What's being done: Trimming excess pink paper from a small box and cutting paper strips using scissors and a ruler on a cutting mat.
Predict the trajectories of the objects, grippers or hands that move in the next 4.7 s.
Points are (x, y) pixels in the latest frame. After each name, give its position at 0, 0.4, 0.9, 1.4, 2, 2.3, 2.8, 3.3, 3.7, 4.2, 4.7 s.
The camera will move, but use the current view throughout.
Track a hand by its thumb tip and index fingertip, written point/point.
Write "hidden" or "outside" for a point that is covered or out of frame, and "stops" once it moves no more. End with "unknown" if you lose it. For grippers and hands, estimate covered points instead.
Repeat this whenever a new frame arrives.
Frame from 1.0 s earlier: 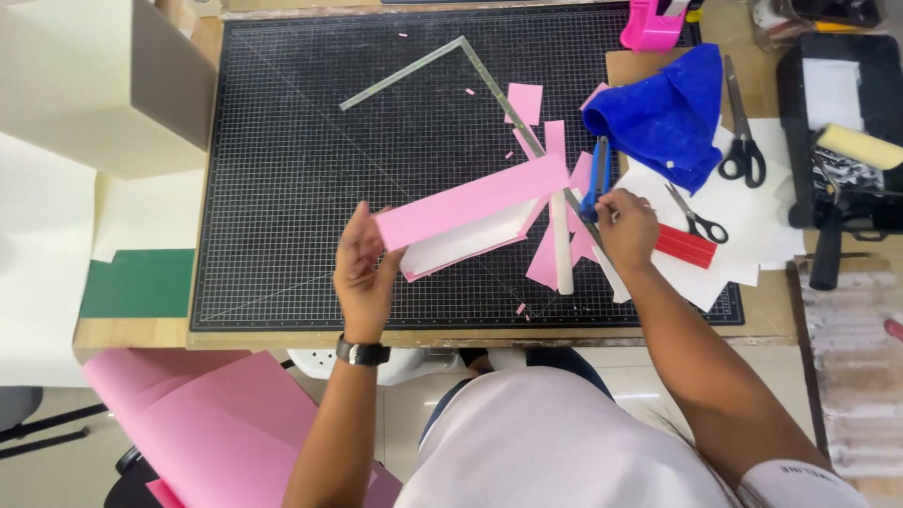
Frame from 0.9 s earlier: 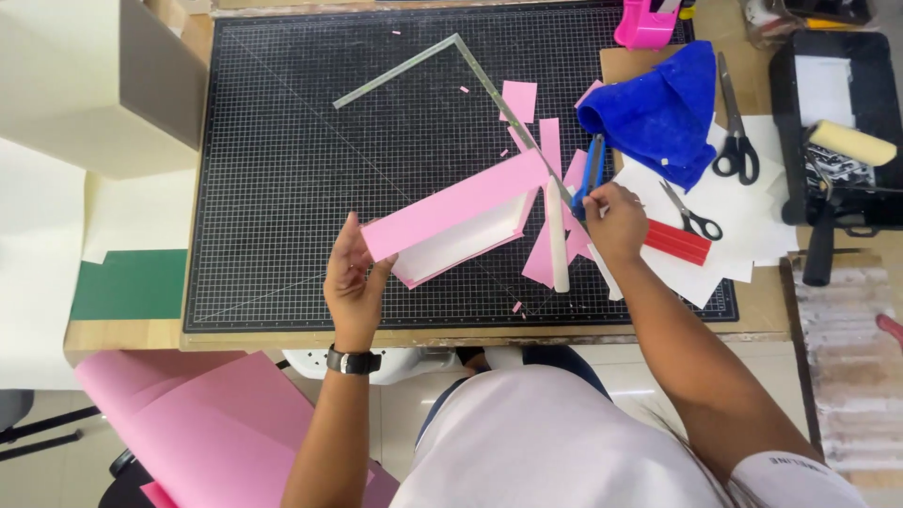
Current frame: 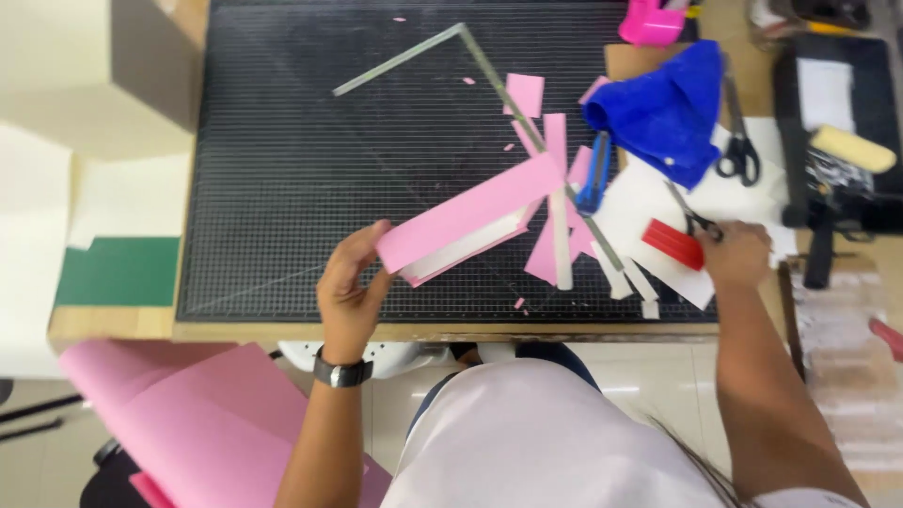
pink paper-covered box: (470, 222) (471, 225) (491, 213) (492, 209) (493, 206) (493, 205) (490, 210) stops
small black-handled scissors: (693, 217) (694, 216) (499, 315) (468, 325) (469, 324) (470, 325) (503, 281) (464, 253) (468, 251) (475, 251) (490, 327)
left hand: (391, 260)/(378, 227) (396, 267)/(386, 238) (428, 268)/(412, 238) (433, 276)/(403, 224) (437, 277)/(403, 223) (435, 278)/(395, 220) (431, 278)/(396, 224) (419, 291)/(390, 251) (461, 259)/(387, 209) (460, 263)/(397, 212) (436, 281)/(387, 222)
right hand: (698, 228)/(719, 224) (701, 232)/(720, 221) (522, 334)/(516, 331) (484, 343)/(483, 353) (486, 348)/(493, 358) (487, 346)/(497, 362) (497, 309)/(496, 281) (466, 277)/(466, 246) (470, 274)/(478, 261) (474, 274)/(481, 261) (505, 342)/(504, 350)

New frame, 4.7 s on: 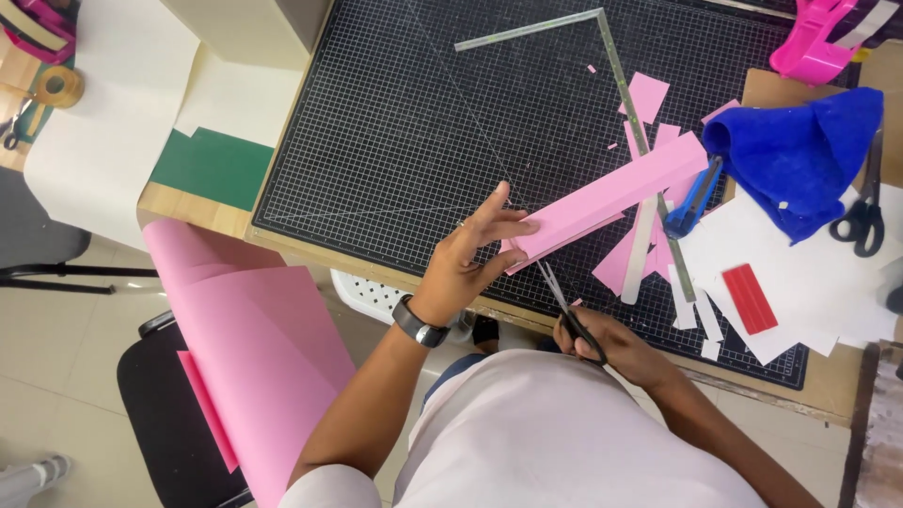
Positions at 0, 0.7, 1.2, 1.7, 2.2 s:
small black-handled scissors: (569, 315) (561, 305) (562, 305) (563, 306) (630, 258)
left hand: (526, 255)/(503, 182) (527, 253)/(502, 174) (529, 252)/(505, 172) (528, 251)/(506, 173) (528, 253)/(517, 200)
right hand: (567, 336)/(560, 344) (557, 329)/(555, 345) (562, 333)/(564, 346) (562, 333)/(569, 348) (599, 279)/(595, 249)

